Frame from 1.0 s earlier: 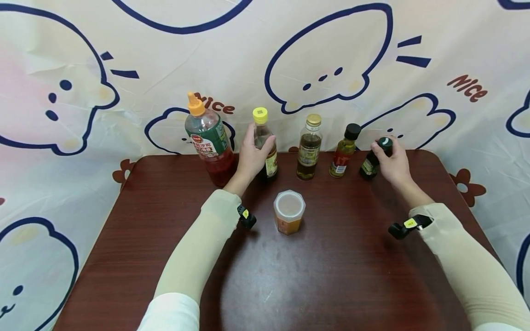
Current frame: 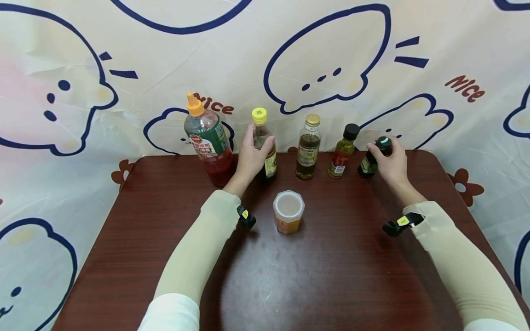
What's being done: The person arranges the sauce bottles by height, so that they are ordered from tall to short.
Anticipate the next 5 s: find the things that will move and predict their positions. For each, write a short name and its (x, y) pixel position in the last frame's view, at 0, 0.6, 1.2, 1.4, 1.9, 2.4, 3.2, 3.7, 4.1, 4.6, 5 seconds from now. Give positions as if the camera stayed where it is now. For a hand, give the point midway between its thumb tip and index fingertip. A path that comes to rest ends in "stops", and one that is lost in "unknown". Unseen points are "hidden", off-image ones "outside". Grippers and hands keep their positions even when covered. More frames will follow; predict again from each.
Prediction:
right hand: (368, 141) (366, 140) (368, 143) (373, 142) (381, 153) (346, 172) (291, 198) (278, 202) (275, 205) stops

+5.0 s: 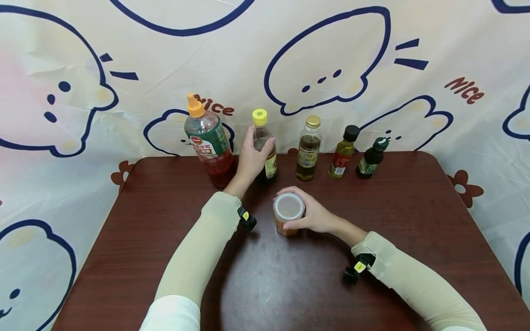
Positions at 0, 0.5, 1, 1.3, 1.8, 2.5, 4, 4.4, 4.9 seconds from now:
honey jar with translucent white lid: (288, 214) (289, 214) (312, 206) (328, 202) (357, 194) (396, 179) (410, 166) (408, 163) (407, 161)
right hand: (275, 209) (276, 206) (300, 198) (318, 193) (349, 183) (391, 165) (408, 147) stops

